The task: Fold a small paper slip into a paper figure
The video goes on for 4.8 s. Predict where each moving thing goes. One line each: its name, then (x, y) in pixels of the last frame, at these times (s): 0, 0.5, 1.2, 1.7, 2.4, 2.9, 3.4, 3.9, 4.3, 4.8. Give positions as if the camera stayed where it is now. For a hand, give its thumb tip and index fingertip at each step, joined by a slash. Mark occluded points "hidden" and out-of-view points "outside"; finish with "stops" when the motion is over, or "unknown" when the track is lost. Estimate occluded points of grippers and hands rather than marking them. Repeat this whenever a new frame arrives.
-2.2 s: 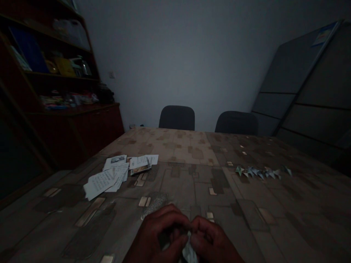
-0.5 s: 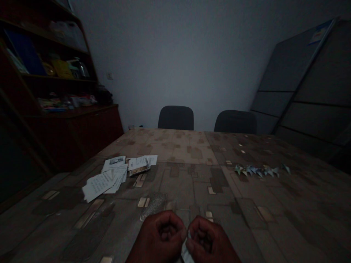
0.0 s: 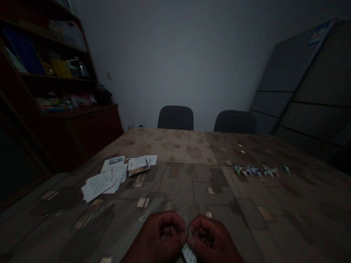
left hand: (185, 237)/(183, 239) (185, 236)/(180, 238) (184, 214)/(177, 223) (188, 222)/(188, 239) (187, 237)/(192, 236) (182, 232)/(187, 238) (181, 233)/(186, 242) (190, 232)/(185, 236) (190, 236)/(189, 237) (182, 236)/(188, 241)
right hand: (184, 241)/(189, 242) (183, 240)/(190, 242) (182, 243)/(189, 245) (190, 246)/(190, 245) (190, 247)/(195, 245) (189, 240)/(194, 241) (190, 240)/(193, 241) (186, 241)/(195, 242) (187, 243)/(194, 244) (185, 245)/(193, 244)

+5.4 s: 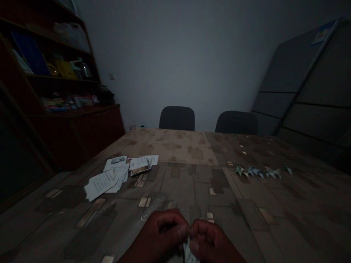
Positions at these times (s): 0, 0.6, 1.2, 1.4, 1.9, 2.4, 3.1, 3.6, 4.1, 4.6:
small folded white paper slip: (189, 253) (188, 252) (189, 250) (188, 250) (191, 231) (191, 227) (191, 229) (193, 238) (197, 244) (192, 240)
left hand: (190, 229)/(190, 242) (193, 233)/(188, 242) (190, 235)/(189, 238) (189, 238)/(188, 242) (186, 228)/(185, 224) (186, 235)/(190, 237) (189, 240)/(191, 243) (188, 242)/(189, 243) (184, 247)/(195, 250) (180, 239)/(189, 246)
right hand: (187, 245)/(195, 244) (183, 248)/(195, 245) (188, 242)/(195, 243) (189, 245)/(195, 244) (194, 230)/(196, 234) (195, 237)/(193, 237) (192, 236)/(194, 241) (201, 232)/(193, 231) (200, 238)/(195, 241) (200, 244)/(190, 243)

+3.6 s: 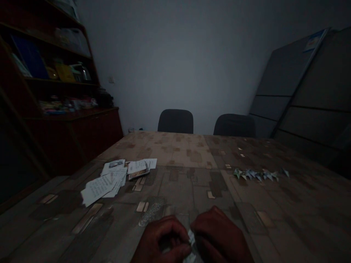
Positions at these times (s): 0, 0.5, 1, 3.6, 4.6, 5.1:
small folded white paper slip: (191, 243) (195, 249) (190, 245) (189, 236) (189, 229) (190, 231)
left hand: (187, 248)/(188, 249) (183, 253)/(194, 256) (178, 245)/(187, 252) (188, 244)/(184, 236) (187, 239)/(187, 237) (184, 236)/(184, 238)
right hand: (199, 237)/(192, 235) (198, 242)/(194, 247) (198, 249)/(188, 249) (195, 238)/(188, 239) (195, 237)/(190, 239) (196, 239)/(190, 230)

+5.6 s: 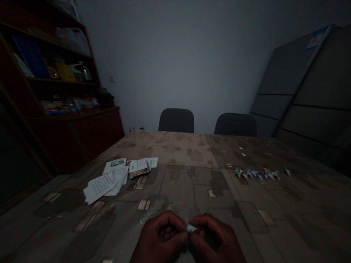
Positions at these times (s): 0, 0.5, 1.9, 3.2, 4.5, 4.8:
small folded white paper slip: (191, 229) (192, 227) (192, 231) (200, 218) (197, 223) (196, 222)
left hand: (191, 236)/(185, 236) (189, 232)/(185, 232) (185, 225)/(184, 231) (184, 229)/(186, 237) (183, 227)/(186, 238) (182, 228)/(186, 239)
right hand: (195, 238)/(188, 229) (196, 234)/(190, 223) (200, 225)/(197, 232) (205, 214)/(202, 221) (200, 221)/(200, 223) (200, 221)/(198, 222)

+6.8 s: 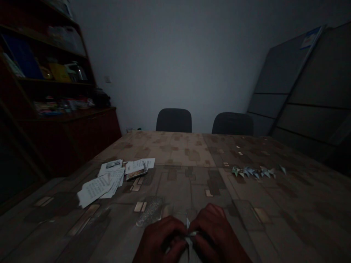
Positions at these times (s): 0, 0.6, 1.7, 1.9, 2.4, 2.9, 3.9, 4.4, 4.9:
small folded white paper slip: (190, 233) (186, 228) (187, 232) (186, 229) (186, 230) (185, 233) (182, 224) (184, 226) (186, 228)
left hand: (182, 240)/(187, 241) (188, 230)/(178, 233) (187, 233)/(178, 237) (188, 231)/(177, 234) (186, 237)/(180, 235) (188, 237)/(179, 235) (179, 227)/(178, 232) unknown
right hand: (193, 234)/(191, 237) (196, 228)/(193, 232) (191, 241)/(186, 233) (194, 243)/(187, 223) (196, 236)/(193, 235) (195, 235)/(190, 238) (193, 224)/(195, 248) unknown

